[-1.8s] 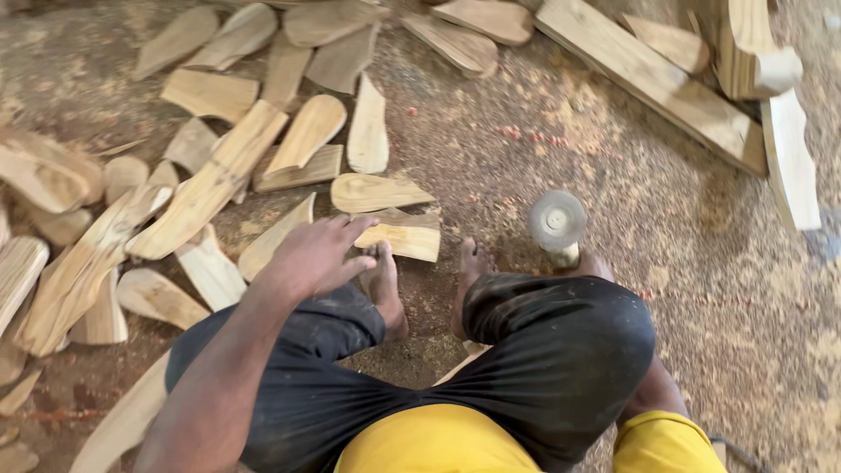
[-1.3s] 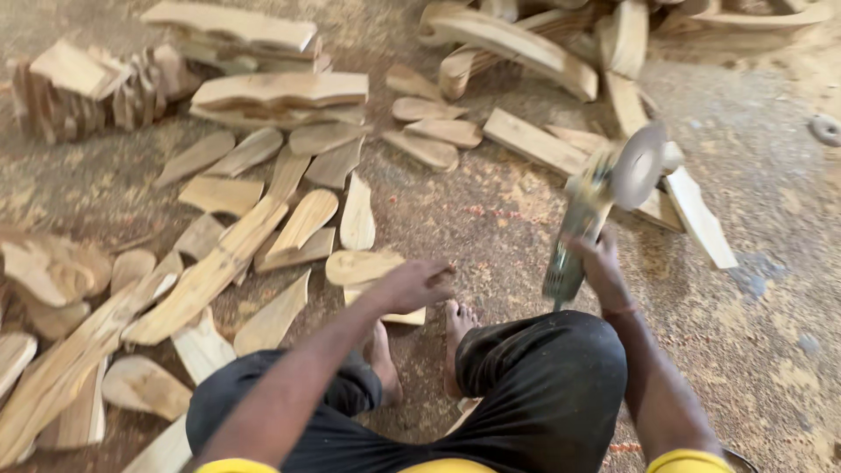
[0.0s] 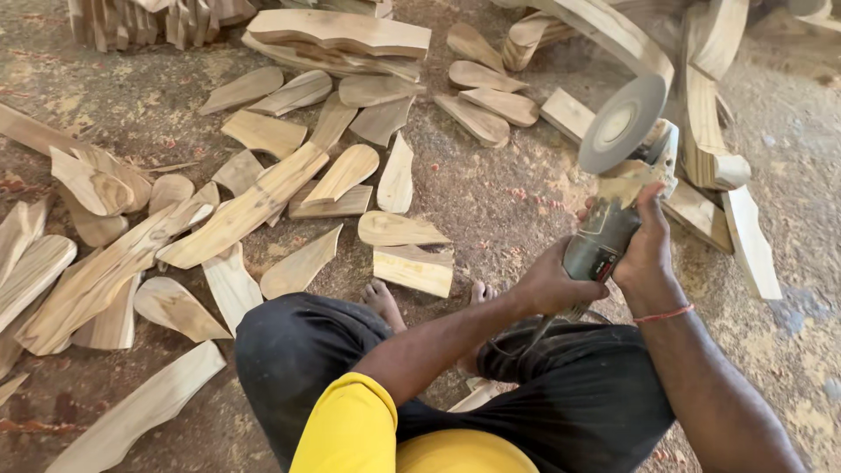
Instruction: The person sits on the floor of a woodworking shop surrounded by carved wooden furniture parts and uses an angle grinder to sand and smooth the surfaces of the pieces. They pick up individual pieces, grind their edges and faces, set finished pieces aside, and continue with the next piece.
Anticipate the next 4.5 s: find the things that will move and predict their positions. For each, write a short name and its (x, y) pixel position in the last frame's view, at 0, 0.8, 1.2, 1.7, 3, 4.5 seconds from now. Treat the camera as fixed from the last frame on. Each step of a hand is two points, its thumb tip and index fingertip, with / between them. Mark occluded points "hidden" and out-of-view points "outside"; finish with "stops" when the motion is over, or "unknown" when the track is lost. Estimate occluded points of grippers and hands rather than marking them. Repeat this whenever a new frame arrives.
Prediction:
angle grinder with sanding disc: (620, 200) (608, 221) (634, 217) (629, 203) (547, 244) (516, 276)
short flat wooden piece with curved edge: (414, 269) (414, 269) (413, 273) (417, 278) (445, 234) (439, 232)
left hand: (605, 299)/(583, 248) (568, 269)/(579, 259) (428, 302)/(432, 250) (398, 281)/(401, 262) (433, 254)/(424, 238) (424, 228)/(423, 242)
right hand: (661, 184)/(611, 183) (598, 212)/(600, 200) (616, 212)/(634, 191) (593, 217)/(636, 183) (528, 254)/(542, 234) (504, 295)/(517, 280)

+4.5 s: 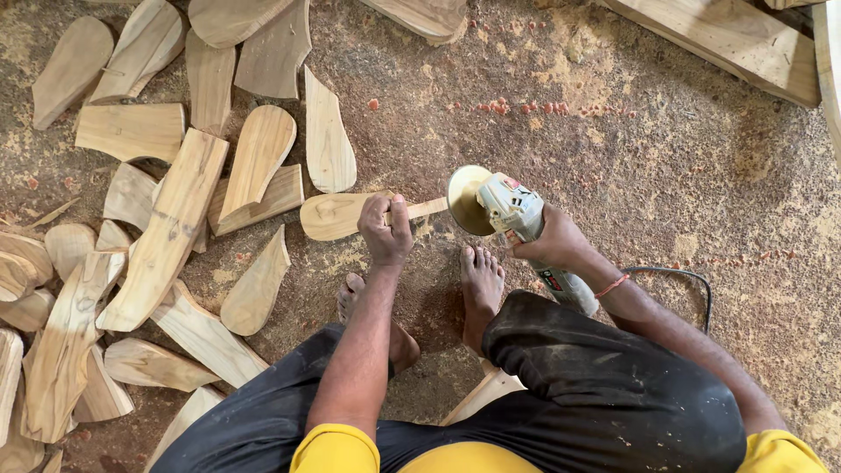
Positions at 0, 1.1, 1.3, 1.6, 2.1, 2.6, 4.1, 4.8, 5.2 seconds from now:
angle grinder with sanding disc: (526, 226) (520, 226) (526, 227) (538, 223) (542, 224) (521, 229) (577, 203) (590, 208) (587, 205)
short flat wooden piece with curved edge: (410, 213) (414, 214) (417, 214) (427, 212) (418, 212) (418, 213) (417, 237) (427, 213) (457, 227)
left hand: (395, 199)/(400, 211) (396, 200)/(399, 215) (397, 200)/(399, 215) (399, 198)/(398, 219) (396, 197)/(396, 212) (400, 197)/(399, 215) (398, 270)/(384, 271) (399, 188)/(397, 177) (421, 234)/(413, 212)
right hand: (514, 253)/(529, 221) (512, 249)/(523, 221) (519, 250)/(533, 218) (532, 252)/(554, 211) (532, 251)/(549, 216) (514, 254)/(527, 224) (553, 231)/(581, 200) (564, 224)/(586, 206) (560, 229)/(579, 200)

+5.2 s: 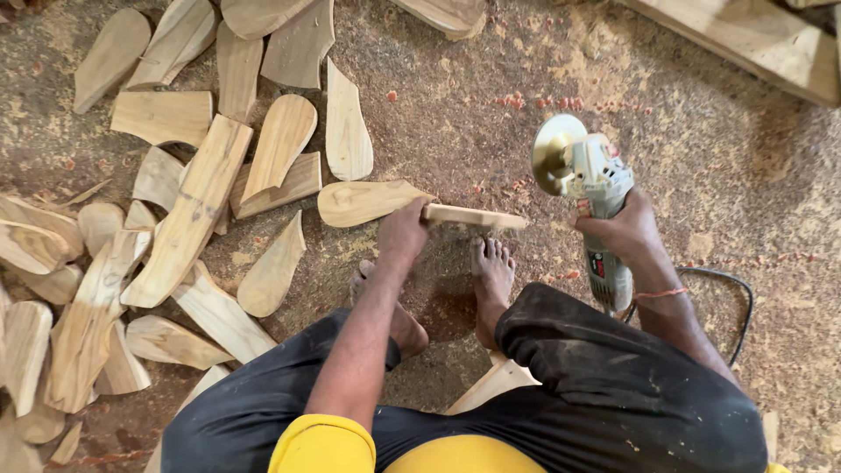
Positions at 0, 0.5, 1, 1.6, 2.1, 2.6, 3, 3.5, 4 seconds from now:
angle grinder with sanding disc: (602, 200) (582, 211) (511, 226) (486, 221) (504, 217) (501, 218) (487, 219) (495, 218) (514, 211)
short flat wooden piece with curved edge: (470, 217) (420, 202) (404, 205) (391, 206) (399, 203) (396, 205) (391, 206) (395, 205) (404, 204)
left hand: (435, 226)/(428, 205) (409, 221)/(404, 200) (387, 227)/(388, 199) (382, 228)/(386, 197) (399, 216)/(385, 194) (385, 228)/(387, 196) (379, 229)/(388, 195) (391, 225)/(390, 196) (397, 219)/(387, 196)
right hand: (574, 223)/(594, 195) (556, 236)/(574, 205) (502, 256)/(508, 222) (480, 252)/(485, 221) (499, 248)/(517, 207) (495, 247)/(502, 218) (480, 250)/(488, 219) (491, 246)/(500, 211) (513, 241)/(532, 205)

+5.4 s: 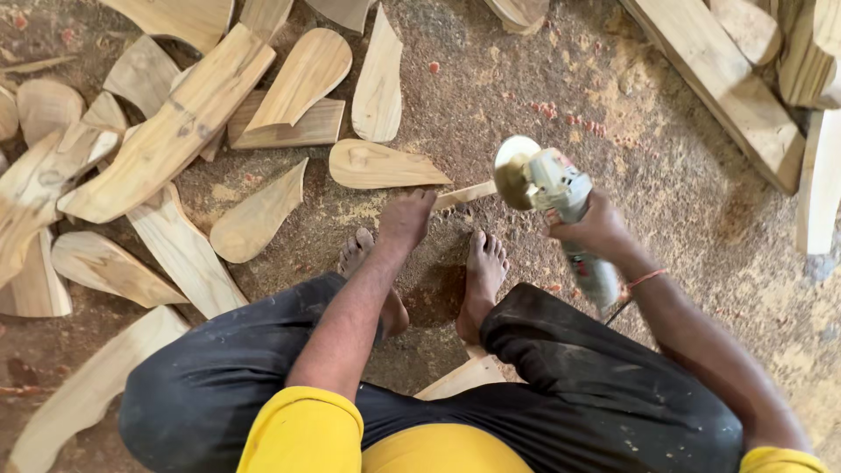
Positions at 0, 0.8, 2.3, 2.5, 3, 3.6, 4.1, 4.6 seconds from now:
angle grinder with sanding disc: (569, 210) (543, 219) (556, 208) (562, 208) (529, 218) (555, 201) (576, 220) (619, 165)
short flat wooden piece with curved edge: (453, 198) (446, 201) (451, 197) (452, 195) (438, 202) (449, 197) (452, 194) (322, 154)
left hand: (421, 207)/(428, 197) (422, 206)/(424, 197) (420, 206)/(423, 194) (420, 206)/(423, 193) (422, 207)/(422, 195) (416, 210)/(418, 198) (459, 199)/(453, 183) (290, 163)/(293, 140)
right hand: (547, 235)/(559, 205) (529, 244)/(551, 214) (549, 238)/(578, 204) (549, 238)/(581, 204) (516, 244)/(539, 212) (551, 232)/(579, 197) (554, 233)/(571, 208) (594, 179)/(607, 153)

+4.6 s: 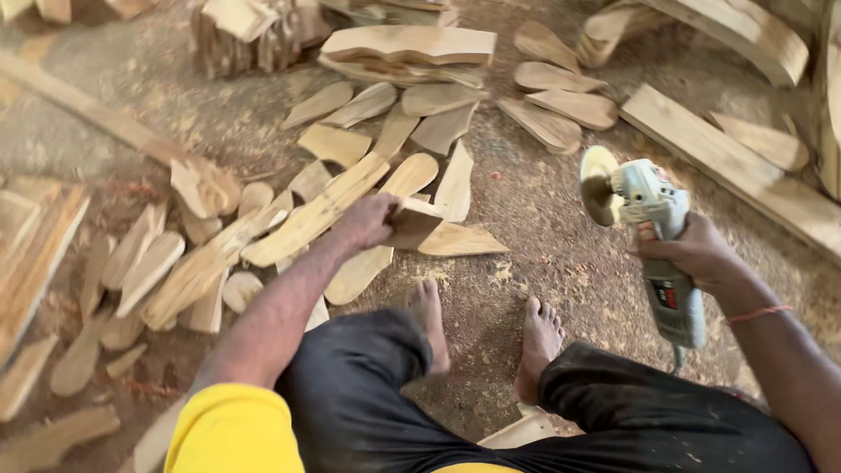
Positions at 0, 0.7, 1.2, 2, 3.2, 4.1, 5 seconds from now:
angle grinder with sanding disc: (660, 239) (546, 278) (511, 286) (495, 271) (500, 279) (476, 268) (493, 274)
short flat wooden piece with curved edge: (413, 223) (415, 236) (409, 240) stops
left hand: (390, 227)/(395, 213) (408, 248)/(407, 239) (411, 249)/(401, 235) stops
right hand: (637, 250)/(648, 231) (532, 279)/(534, 263) (493, 287)/(504, 274) (475, 271)/(489, 263) (479, 278)/(493, 267) (455, 274)/(465, 254) (467, 277)/(476, 266)

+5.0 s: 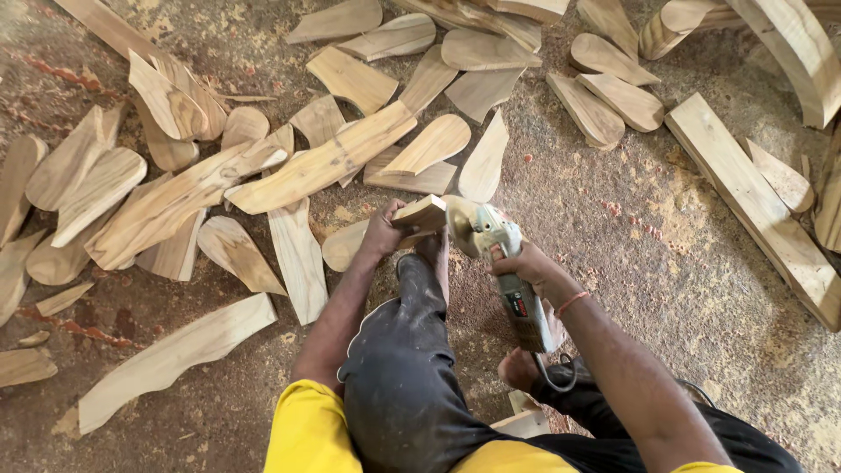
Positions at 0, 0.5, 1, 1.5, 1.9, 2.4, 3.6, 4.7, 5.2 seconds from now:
angle grinder with sanding disc: (510, 269) (612, 281) (612, 298) (605, 300) (600, 303) (594, 313) (606, 304) (608, 304) (615, 309)
short flat wooden piece with curved edge: (419, 217) (348, 178) (353, 178) (366, 174) (434, 141) (474, 171) (467, 193) (468, 194) (473, 182)
left hand: (424, 226)/(418, 207) (331, 165)/(333, 163) (338, 186)/(330, 170) (350, 193)/(344, 157) (433, 116)/(422, 100) (486, 139)/(480, 121) (486, 172)/(500, 125) (494, 161)/(507, 129) (495, 142)/(503, 106)
right hand: (485, 269)/(492, 256) (601, 276)/(606, 258) (608, 290)/(605, 272) (606, 288)/(609, 264) (612, 280)/(604, 267) (607, 291)/(597, 278) (617, 287)/(604, 274) (622, 289)/(612, 274) (631, 294)/(616, 274)

